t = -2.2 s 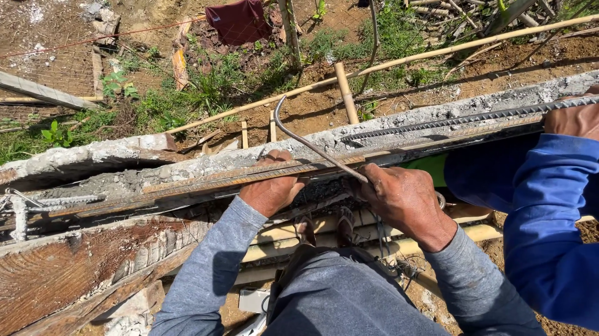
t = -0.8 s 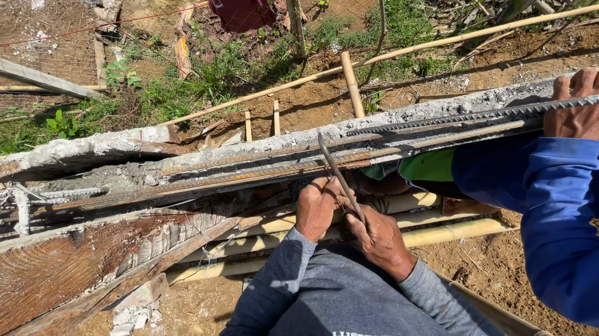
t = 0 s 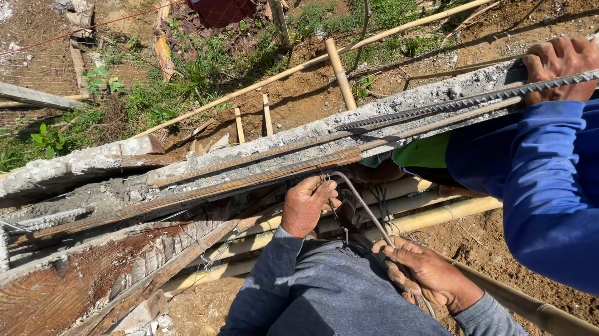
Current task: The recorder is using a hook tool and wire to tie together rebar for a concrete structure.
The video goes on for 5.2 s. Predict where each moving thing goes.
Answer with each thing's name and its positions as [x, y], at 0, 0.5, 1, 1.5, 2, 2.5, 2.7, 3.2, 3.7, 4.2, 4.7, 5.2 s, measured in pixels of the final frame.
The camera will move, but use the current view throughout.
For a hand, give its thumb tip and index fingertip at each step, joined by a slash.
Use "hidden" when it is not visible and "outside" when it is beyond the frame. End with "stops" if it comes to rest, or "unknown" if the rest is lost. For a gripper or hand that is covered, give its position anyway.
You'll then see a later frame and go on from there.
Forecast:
metal hook tool: [376, 222] [372, 241] [367, 252] [380, 257] [380, 249] [375, 250] [362, 247] [352, 242] [350, 253] [340, 249] [344, 257] [357, 251]
thin tie wire: [327, 179] [322, 181] [321, 183] [321, 181] [326, 180] [322, 184] [322, 185] [328, 190] [325, 191] [321, 195] [316, 187] [316, 184]
left hand: [332, 185]/[333, 187] [329, 187]/[332, 189] [328, 191]/[330, 195] [327, 188]/[336, 182] [328, 188]/[339, 182] [345, 196]/[344, 190] [333, 188]/[346, 188] [316, 189]/[338, 186] [314, 189]/[339, 194] [310, 188]/[338, 193] [306, 182]/[338, 191] [335, 192]/[338, 196]
right hand: [392, 249]/[377, 252] [382, 254]/[365, 263] [375, 263]/[363, 276] [387, 268]/[363, 257] [384, 285]/[378, 257] [384, 292]/[377, 263] [375, 281]/[377, 258] [375, 281]/[374, 269] [360, 276]/[357, 278] [337, 268]/[343, 272] [347, 292]/[349, 276] [366, 304]/[372, 297]

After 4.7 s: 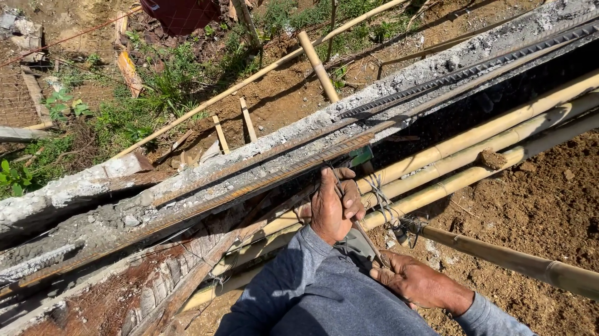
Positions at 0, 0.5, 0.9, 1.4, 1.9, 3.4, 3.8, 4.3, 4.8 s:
metal hook tool: [366, 239] [379, 231] [380, 242] [399, 225] [405, 244] [394, 233] [403, 224] [394, 223] [435, 179]
thin tie wire: [332, 171] [333, 166] [336, 164] [335, 163] [337, 165] [338, 156] [340, 159] [324, 165] [324, 163]
left hand: [323, 167]/[355, 172] [356, 172]/[358, 176] [357, 166]/[365, 163] [357, 155]/[370, 156] [361, 167]/[374, 167] [347, 158]/[368, 165] [343, 160]/[366, 162] [332, 166]/[360, 165] [342, 182]/[330, 180]
right hand: [376, 272]/[373, 257] [397, 281]/[400, 273] [399, 276]/[388, 274] [413, 258]/[420, 249] [410, 269]/[404, 259] [407, 276]/[391, 256] [428, 278]/[423, 264] [415, 274]/[419, 280] [446, 245]/[439, 251]

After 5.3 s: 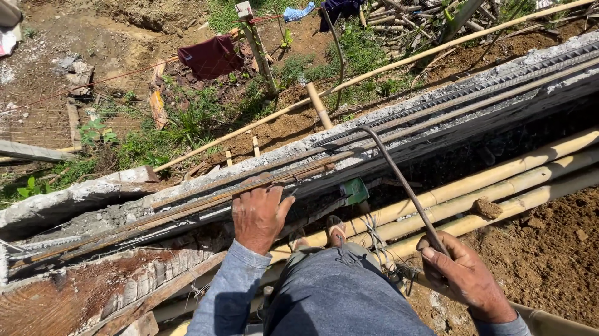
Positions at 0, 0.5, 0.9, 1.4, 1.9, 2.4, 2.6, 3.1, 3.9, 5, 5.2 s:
metal hook tool: [410, 193] [418, 175] [387, 157] [375, 144] [363, 144] [370, 150] [364, 143] [250, 128] [251, 124] [282, 129] [296, 134]
long rusty rebar: [328, 147] [328, 147] [327, 154] [314, 151] [314, 163] [329, 160] [329, 158] [305, 160] [282, 172] [215, 219] [215, 219]
left hand: [291, 202]/[274, 191] [288, 214]/[273, 201] [246, 183]/[241, 177] [247, 180]/[235, 183] [265, 171]/[239, 190] [265, 172]/[240, 191] [259, 170]/[239, 191] [250, 166]/[237, 187] [266, 168]/[246, 172] [204, 298]/[200, 301] [202, 292]/[205, 297]
right hand: [428, 251]/[423, 258] [438, 235]/[433, 239] [421, 219]/[414, 221] [412, 212]/[401, 210] [395, 205]/[388, 206] [396, 208]/[390, 209] [385, 206]/[386, 209] [303, 165]/[305, 159] [304, 166]/[313, 157] [290, 173]/[289, 156] [298, 185]/[304, 174]

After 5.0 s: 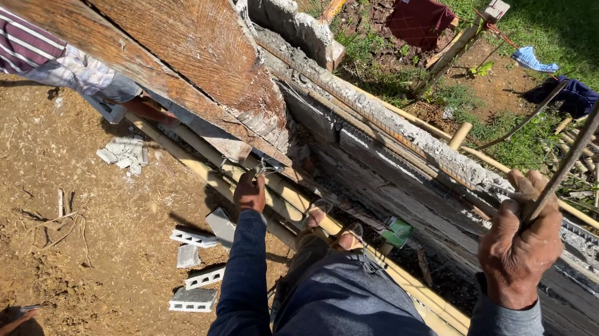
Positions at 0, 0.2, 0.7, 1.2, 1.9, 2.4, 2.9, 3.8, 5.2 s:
metal hook tool: [566, 166] [591, 187] outside outside [579, 137] [516, 131] [470, 140] [362, 90] [354, 146]
thin tie wire: [261, 169] [264, 164] [251, 166] [240, 186] [224, 200] [228, 203] [223, 206] [350, 179] [353, 213]
left hand: [260, 175]/[254, 172] [263, 170]/[258, 173] [249, 174]/[245, 168] [230, 191]/[230, 189] [196, 209]/[201, 204] [199, 207]/[203, 206] [204, 217]/[207, 215] [337, 93]/[341, 98] [339, 181]/[344, 178]
right hand: [512, 199]/[524, 186] [523, 218]/[525, 214] [547, 224]/[545, 218] [528, 218]/[523, 208] [500, 220]/[495, 215] [475, 220]/[470, 219] [449, 219]/[445, 218] [360, 161]/[359, 159] [349, 225]/[346, 205]

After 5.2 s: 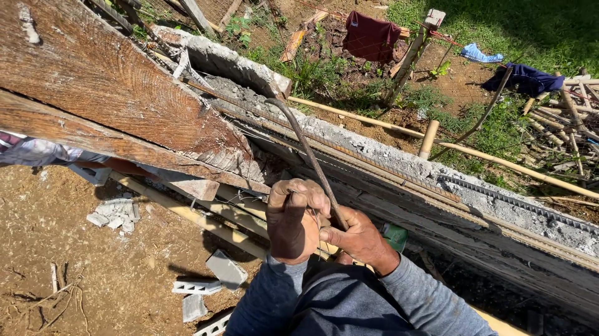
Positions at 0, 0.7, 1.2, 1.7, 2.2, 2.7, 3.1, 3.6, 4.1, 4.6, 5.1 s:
metal hook tool: [314, 161] [336, 175] [348, 161] [351, 167] [391, 192] [439, 172] [464, 211] [494, 216] [521, 168] [499, 118] [328, 56]
thin tie wire: [320, 224] [320, 221] [330, 211] [337, 223] [363, 233] [389, 230] [418, 257] [433, 247] [416, 229] [381, 202] [352, 132]
left hand: [297, 197]/[301, 193] [278, 188]/[285, 178] [312, 182]/[317, 154] [323, 199]/[329, 168] [342, 205]/[344, 187] [279, 160]/[290, 161] [304, 157]/[310, 166] [325, 162]/[330, 167] [334, 163]/[335, 170] [339, 163]/[351, 149] [350, 159]/[356, 154]
right hand: [322, 236]/[318, 218] [343, 235]/[341, 243] [348, 225]/[337, 229] [354, 231]/[342, 235] [368, 249]/[364, 231] [413, 237]/[410, 238] [435, 268]/[429, 275] [442, 262]/[434, 258] [446, 237]/[431, 241] [435, 211]/[424, 210] [330, 126]/[331, 143]

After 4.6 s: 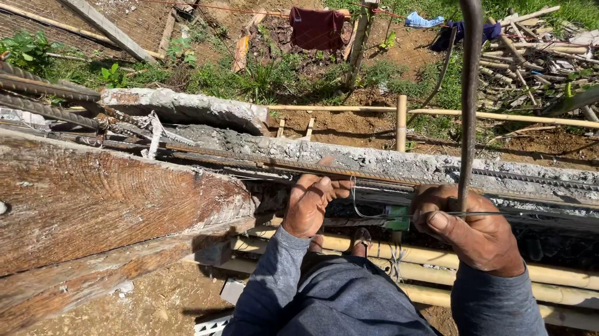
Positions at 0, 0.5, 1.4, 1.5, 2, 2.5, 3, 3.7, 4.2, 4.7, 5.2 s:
metal hook tool: [469, 107] [286, 89] [267, 125] [261, 140] [300, 110] [308, 83] [325, 62] [379, 141] [374, 152] [388, 156] [388, 178]
thin tie wire: [384, 216] [330, 150] [332, 196] [331, 205] [323, 181] [319, 165] [305, 144] [312, 132] [307, 131] [308, 134] [307, 147]
long rusty rebar: [402, 182] [416, 183] [384, 175] [382, 175] [384, 170] [378, 166] [392, 178] [381, 180] [374, 175] [387, 178] [399, 185]
left hand: [326, 181]/[332, 162] [334, 172]/[338, 165] [291, 177]/[300, 164] [286, 176]/[301, 154] [292, 170]/[300, 133] [294, 166]/[302, 137] [291, 159]/[301, 153] [292, 161]/[302, 154] [291, 160]/[304, 154] [290, 157]/[305, 151] [290, 160]/[296, 153]
right hand: [438, 212]/[426, 211] [311, 158]/[316, 172] [307, 204]/[304, 187] [305, 210]/[305, 197] [305, 189]/[309, 181] [303, 170]/[306, 170] [319, 135]/[313, 130] [414, 183]/[415, 163] [422, 193]/[417, 171] [436, 186]/[419, 168] [449, 230]/[431, 192]

